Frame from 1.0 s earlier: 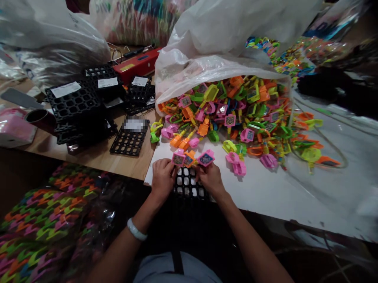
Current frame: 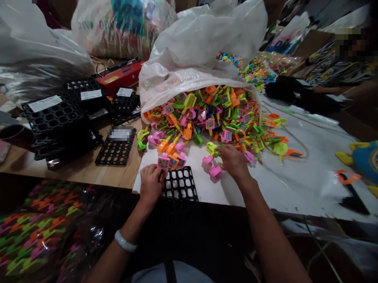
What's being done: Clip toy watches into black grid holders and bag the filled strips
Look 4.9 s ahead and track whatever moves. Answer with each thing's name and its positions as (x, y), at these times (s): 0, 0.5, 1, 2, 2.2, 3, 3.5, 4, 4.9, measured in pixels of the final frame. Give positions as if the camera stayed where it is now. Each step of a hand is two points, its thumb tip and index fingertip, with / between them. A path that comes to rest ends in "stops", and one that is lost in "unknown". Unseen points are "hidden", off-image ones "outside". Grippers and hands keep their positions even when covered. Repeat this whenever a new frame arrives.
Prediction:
pink toy watch: (216, 171) (200, 158) (194, 159) (187, 159) (189, 160) (188, 156) (189, 157) (189, 155) (184, 154)
pink toy watch: (208, 162) (208, 162) (208, 162) (202, 155) (200, 158) (195, 155) (195, 155) (195, 154) (192, 154)
green toy watch: (222, 149) (222, 149) (222, 149) (222, 149) (222, 149) (197, 163) (179, 173) (167, 173) (162, 173)
left hand: (164, 170)/(164, 171) (164, 170)/(164, 171) (165, 170)/(164, 170) (163, 170)/(164, 171) (164, 170)/(164, 170) (163, 170)/(164, 171) (161, 170)/(164, 171) (159, 172)/(165, 169) (157, 174)/(160, 170)
right hand: (218, 154)/(213, 153) (188, 163)/(191, 162) (186, 166)/(185, 164) (191, 162)/(191, 161) (192, 165)/(190, 163) (227, 159)/(229, 163) (167, 179)/(166, 177) (166, 176)/(164, 172) (230, 162)/(227, 153)

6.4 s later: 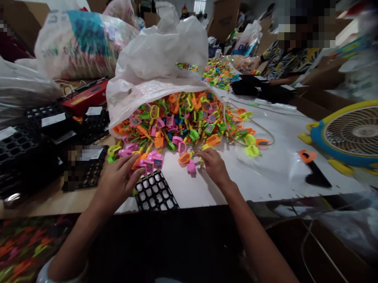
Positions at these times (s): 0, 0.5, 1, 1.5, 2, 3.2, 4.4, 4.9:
pink toy watch: (191, 167) (186, 153) (200, 148) (156, 176) hidden hidden hidden hidden
yellow toy watch: hidden (179, 170) (179, 170) (179, 170) (179, 170) (152, 181) (149, 186) hidden
orange toy watch: hidden hidden (184, 162) (184, 162) (184, 162) (184, 162) (184, 162) (193, 169)
left hand: (143, 169)/(141, 155) (145, 164)/(148, 155) (135, 166)/(140, 157) (143, 164)/(146, 158) (147, 161)/(147, 157) (148, 160)/(149, 156) (162, 163)/(161, 157) (159, 166)/(157, 152)
right hand: (204, 158)/(194, 154) (188, 159)/(187, 154) (182, 155)/(186, 151) (145, 190)/(145, 186) unknown

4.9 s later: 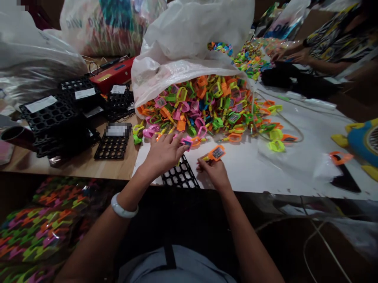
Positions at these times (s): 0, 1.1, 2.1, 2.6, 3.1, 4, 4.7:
orange toy watch: (217, 153) (188, 158) hidden hidden hidden hidden hidden
orange toy watch: (196, 142) (196, 142) (201, 145) (189, 154) (180, 142) stops
pink toy watch: (202, 132) (202, 132) (202, 132) (202, 132) (203, 143) (171, 165) (165, 165)
left hand: (186, 146)/(182, 134) (185, 146)/(182, 135) (190, 145)/(192, 136) (192, 146)/(190, 135) (185, 139)/(182, 130) (178, 142)/(176, 129) (180, 139)/(178, 129)
right hand: (196, 158)/(199, 160) (180, 163)/(181, 160) (190, 158)/(191, 155) (184, 163)/(182, 158) (204, 136)/(199, 135) (165, 172)/(165, 170) (163, 169)/(160, 166)

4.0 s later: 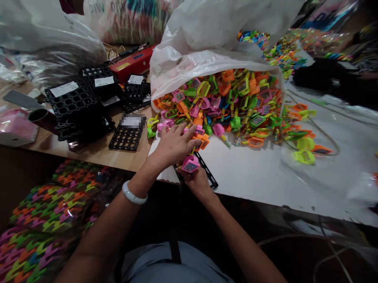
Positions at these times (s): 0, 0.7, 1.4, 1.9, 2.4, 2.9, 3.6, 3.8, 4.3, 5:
black grid holder: (196, 169) (196, 169) (196, 169) (189, 168) (196, 167) (192, 169) (193, 171) (191, 171) (188, 171) (195, 168)
pink toy watch: (190, 165) (180, 163) (178, 160) (178, 160) (180, 162) (174, 158) (175, 158) (173, 158) (174, 156) (179, 151)
pink toy watch: (219, 130) (219, 130) (222, 149) (198, 158) (188, 158) (183, 155) (183, 156) (182, 156) (183, 154) (186, 151)
green toy watch: hidden hidden (209, 130) (209, 130) (209, 130) (209, 129) (231, 145) (207, 158) (194, 153) (196, 152)
left hand: (198, 140)/(196, 126) (201, 137)/(198, 126) (170, 169)/(167, 162) (177, 164)/(178, 161) (178, 164)/(178, 163) (175, 164)/(176, 158) (175, 164)/(176, 157) (175, 164)/(176, 157) (175, 163)/(176, 156) (178, 154)/(177, 144)
right hand: (179, 169)/(178, 167) (176, 166)/(173, 163) (204, 156)/(205, 156) (188, 163)/(184, 161) (186, 164)/(178, 158) (214, 136)/(208, 129) (211, 151)/(212, 149) (193, 161)/(195, 157) (189, 162)/(182, 154) (235, 155)/(240, 155)

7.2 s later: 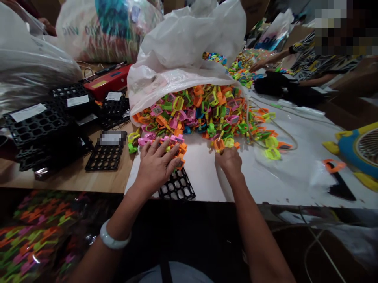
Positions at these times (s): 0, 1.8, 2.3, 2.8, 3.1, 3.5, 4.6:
orange toy watch: (219, 145) (192, 152) stops
yellow toy watch: (229, 143) (229, 143) (229, 143) (216, 163) (175, 175) (171, 173) (168, 172)
orange toy watch: (236, 145) (236, 145) (236, 145) (236, 145) (236, 145) (236, 145) (235, 155)
left hand: (178, 158)/(179, 145) (168, 153)/(169, 141) (174, 150)/(173, 139) (173, 156)/(176, 144) (172, 156)/(176, 144) (173, 156)/(176, 143) (163, 179)/(159, 170)

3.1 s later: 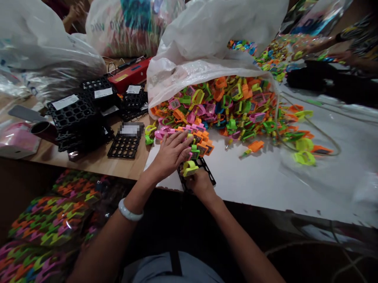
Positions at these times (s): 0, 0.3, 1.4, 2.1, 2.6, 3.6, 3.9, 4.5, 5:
pink toy watch: hidden hidden (180, 154) (180, 154) (166, 155) hidden hidden hidden hidden
pink toy watch: hidden hidden (188, 153) (188, 152) (175, 153) hidden hidden hidden hidden
green toy watch: (194, 150) (194, 150) (194, 150) (197, 148) (186, 150) hidden hidden hidden hidden
orange toy watch: (201, 148) (201, 148) (201, 148) (203, 147) (191, 150) (194, 150) stops
orange toy watch: (209, 146) (209, 146) (209, 146) (211, 145) (198, 148) (201, 149) stops
yellow toy watch: (190, 168) (186, 167) (183, 165) (183, 165) (168, 166) (171, 164) stops
orange toy watch: (255, 147) (255, 147) (259, 153) (195, 163) (180, 164) stops
orange toy watch: hidden hidden hidden hidden (210, 137) (242, 195) (237, 192) (223, 192) (219, 191)
left hand: (188, 149)/(193, 138) (190, 149)/(193, 137) (178, 171)/(174, 163) (180, 170)/(183, 169) (172, 172)/(172, 172) (235, 195)/(235, 195) (232, 195)/(234, 196) (236, 205)/(227, 185) (224, 191)/(223, 191)
right hand: (182, 171)/(180, 169) (180, 170)/(179, 166) (238, 159)/(237, 163) (189, 167)/(186, 163) (216, 143)/(217, 138) (253, 200)/(247, 193) (243, 198)/(234, 190) (236, 193)/(237, 197) (235, 184)/(234, 188)

